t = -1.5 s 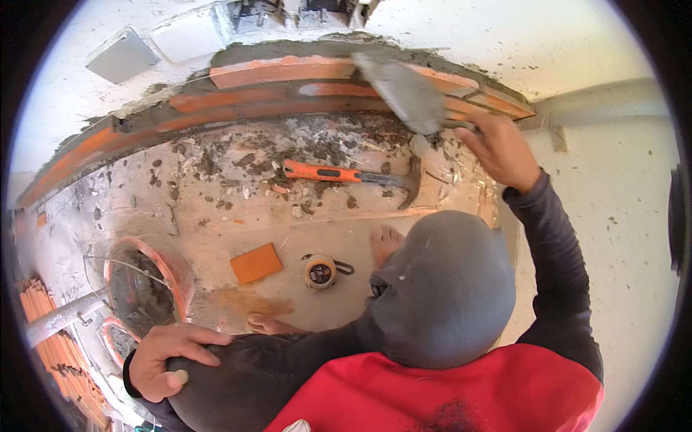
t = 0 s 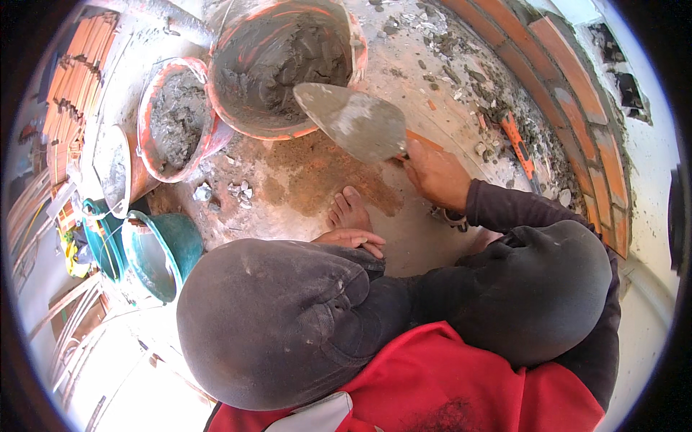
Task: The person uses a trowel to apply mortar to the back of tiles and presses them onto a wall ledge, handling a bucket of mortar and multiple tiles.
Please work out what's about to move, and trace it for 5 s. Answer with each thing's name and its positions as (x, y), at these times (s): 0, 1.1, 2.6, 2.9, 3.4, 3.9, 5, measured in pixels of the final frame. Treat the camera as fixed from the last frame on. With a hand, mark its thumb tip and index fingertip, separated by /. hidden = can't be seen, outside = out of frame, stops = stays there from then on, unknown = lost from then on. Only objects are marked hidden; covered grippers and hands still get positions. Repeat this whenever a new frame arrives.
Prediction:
steel trowel with wooden handle: (365, 127) (476, 144) (565, 178) (590, 183) (589, 158) (592, 160) (597, 186)
left hand: (355, 244)/(372, 250) (311, 380)/(405, 342) (558, 159)/(517, 151) (567, 173)/(531, 161) (567, 188)/(521, 165) (577, 307)/(562, 261) (548, 400)/(560, 368)
right hand: (409, 168)/(405, 147) (477, 194)/(481, 209) (556, 193)/(548, 180) (579, 187)/(574, 183) (580, 155)/(570, 144) (578, 156)/(569, 149) (580, 170)/(572, 171)

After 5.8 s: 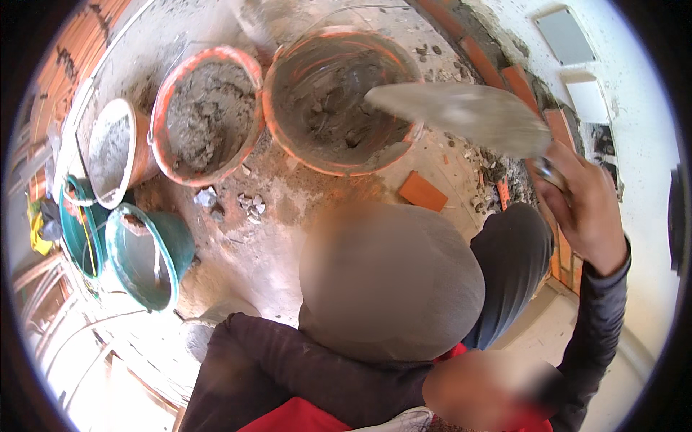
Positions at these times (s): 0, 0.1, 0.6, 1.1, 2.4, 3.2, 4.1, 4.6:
steel trowel with wooden handle: (487, 119) (432, 120) (237, 98) (215, 116) (545, 273) (570, 230) (575, 236) (580, 231)
left hand: (487, 415)/(507, 396) (492, 416)/(512, 397) (507, 417)/(529, 395) (519, 415)/(539, 395) (517, 352)/(516, 334) (528, 283)/(513, 263) (525, 264)/(521, 248) (519, 255)/(513, 238)
right hand: (552, 183)/(551, 153) (528, 131)/(515, 107) (292, 29)/(282, 14) (235, 40)/(230, 40) (517, 284)/(518, 279) (570, 219)/(563, 220) (571, 233)/(566, 230) (575, 229)/(571, 226)

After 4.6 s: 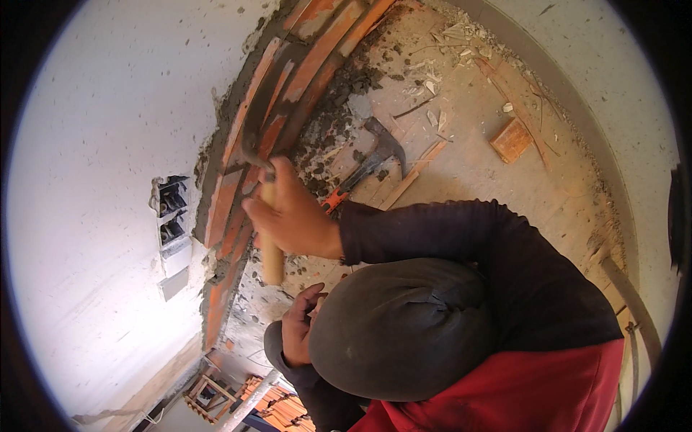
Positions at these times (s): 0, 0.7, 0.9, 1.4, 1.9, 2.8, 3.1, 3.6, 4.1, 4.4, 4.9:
steel trowel with wooden handle: (252, 135) (260, 120) (246, 123) (388, 72) outside outside (360, 12) (363, 19) (361, 11) (415, 3) (304, 79)
left hand: (321, 305)/(320, 288) (335, 310)/(322, 284) (336, 310)/(324, 284) (328, 299)/(322, 282) (341, 295)/(335, 270) (341, 301)/(335, 276) (343, 295)/(336, 272) (345, 292)/(339, 268) (351, 294)/(342, 268) (335, 311)/(326, 288) (286, 334)/(278, 323)
right hand: (250, 206)/(260, 176) (251, 184)/(260, 158) (246, 196)/(253, 165) (438, 116)/(437, 100) (418, 3)/outside (443, 16)/(449, 6) (417, 26)/(418, 10) (421, 32)/(419, 14) (415, 20)/(415, 6) (458, 39)/(468, 37) (308, 108)/(305, 129)

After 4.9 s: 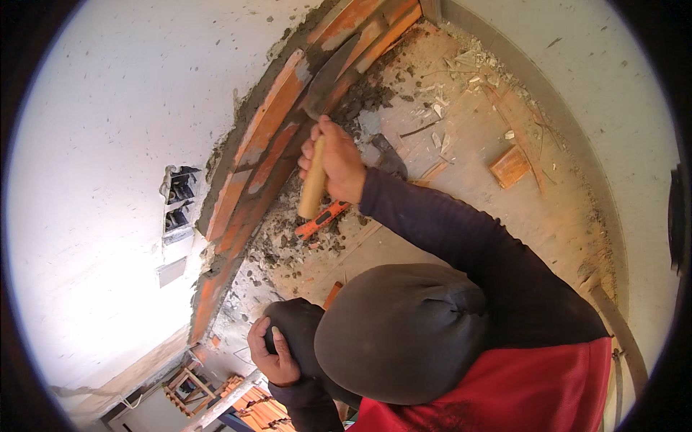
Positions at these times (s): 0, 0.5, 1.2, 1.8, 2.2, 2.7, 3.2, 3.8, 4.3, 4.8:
steel trowel with wooden handle: (320, 92) (316, 106) (272, 122) (285, 121) (288, 116) (291, 110) (294, 130) (311, 99) (321, 97) (329, 98)
right hand: (320, 119)/(316, 139) (315, 140)/(311, 160) (281, 145)/(280, 172) (290, 141)/(285, 168) (293, 136)/(287, 163) (300, 128)/(293, 158) (295, 150)/(289, 178) (323, 112)/(310, 140) (324, 116)/(321, 144) (336, 118)/(337, 145)

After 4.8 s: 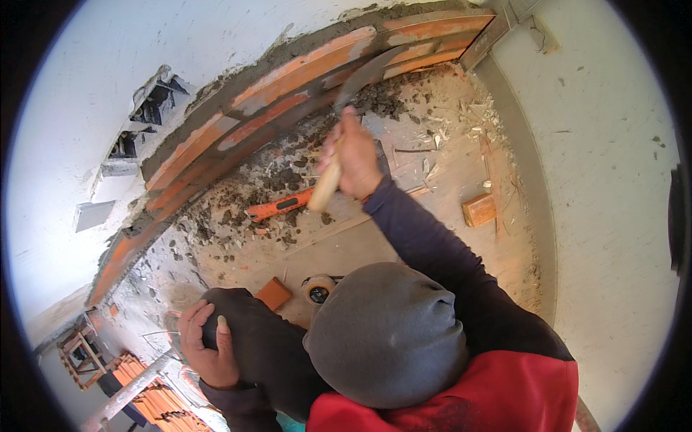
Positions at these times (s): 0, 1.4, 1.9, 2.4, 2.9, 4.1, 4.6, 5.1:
steel trowel with wooden handle: (355, 86) (287, 252) (277, 283) (229, 300) (182, 258) (188, 241) (199, 245) (202, 240)
orange bucket of dark wet mortar: hidden (191, 348) (191, 348) (191, 348) (191, 348) (183, 338) (146, 318) (150, 333)
left hand: (222, 322)/(211, 308) outside/(227, 421) (213, 423)/(212, 416) (214, 416)/(216, 406) (205, 416)/(205, 404) (153, 360)/(159, 373) (121, 348)/(122, 359) (126, 352)/(126, 358)
right hand: (350, 107)/(339, 133) (334, 265)/(334, 244) (303, 306)/(305, 298) (238, 343)/(243, 325) (200, 268)/(209, 253) (215, 257)/(217, 257) (225, 262)/(232, 260) (231, 258)/(230, 244)

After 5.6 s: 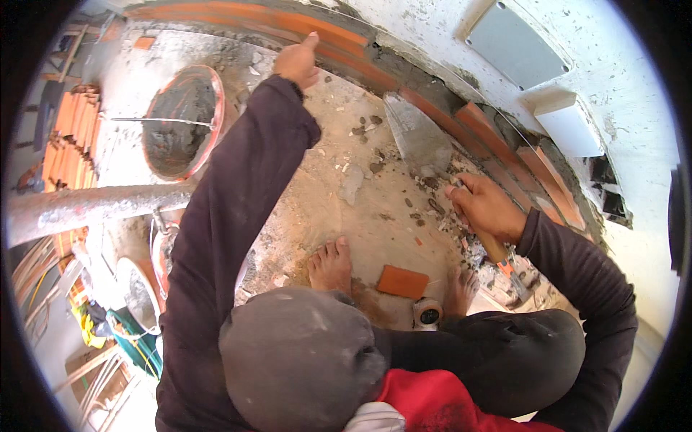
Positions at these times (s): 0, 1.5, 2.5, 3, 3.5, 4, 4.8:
steel trowel with wooden handle: (424, 146) (386, 110) (400, 104) (415, 124) (408, 119) (382, 130) (238, 273)
left hand: (315, 35)/(302, 45) (332, 40)/(357, 60) (350, 48)/(367, 61) (362, 61)/(373, 67) (359, 68)/(375, 67) (310, 121)/(318, 123) (152, 338)/(148, 319)
right hand: (448, 189)/(453, 204) (392, 146)/(398, 162) (418, 134)/(419, 150) (427, 159)/(436, 171) (428, 158)/(438, 164) (440, 180)/(444, 171) (300, 256)/(265, 244)

